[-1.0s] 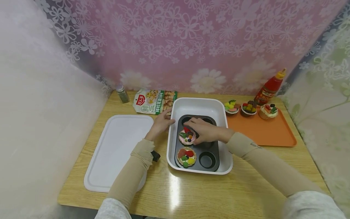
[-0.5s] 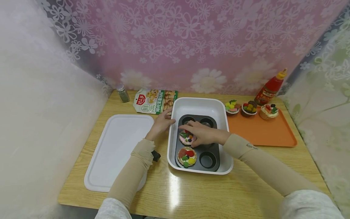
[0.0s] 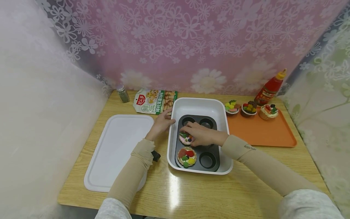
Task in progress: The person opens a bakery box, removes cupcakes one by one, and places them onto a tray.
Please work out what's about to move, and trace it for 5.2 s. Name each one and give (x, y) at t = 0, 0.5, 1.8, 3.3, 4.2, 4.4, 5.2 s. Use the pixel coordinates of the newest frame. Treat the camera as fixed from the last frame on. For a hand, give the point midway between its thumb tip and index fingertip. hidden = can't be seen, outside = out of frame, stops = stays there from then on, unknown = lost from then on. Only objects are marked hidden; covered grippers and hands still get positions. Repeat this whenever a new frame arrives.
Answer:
pink-frosted cupcake with berries: (186, 137) (186, 138) (212, 115) (242, 121) stops
right hand: (188, 138) (189, 138) (212, 116) (242, 120) (244, 112) (239, 109) (198, 132)

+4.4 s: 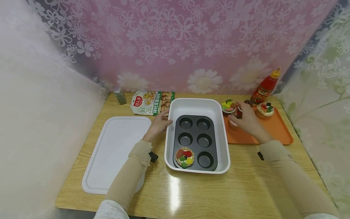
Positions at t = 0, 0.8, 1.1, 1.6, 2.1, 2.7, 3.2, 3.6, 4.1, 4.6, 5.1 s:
cream cupcake with red, yellow and green toppings: (185, 158) (185, 158) (185, 158) (185, 158) (185, 158) (184, 158) (185, 158) (184, 157) (190, 146) (205, 130) (226, 120)
right hand: (235, 109) (194, 132) (188, 145) (186, 156) (185, 158) (185, 157) (185, 157) (185, 156) (190, 146) (205, 129) (226, 118)

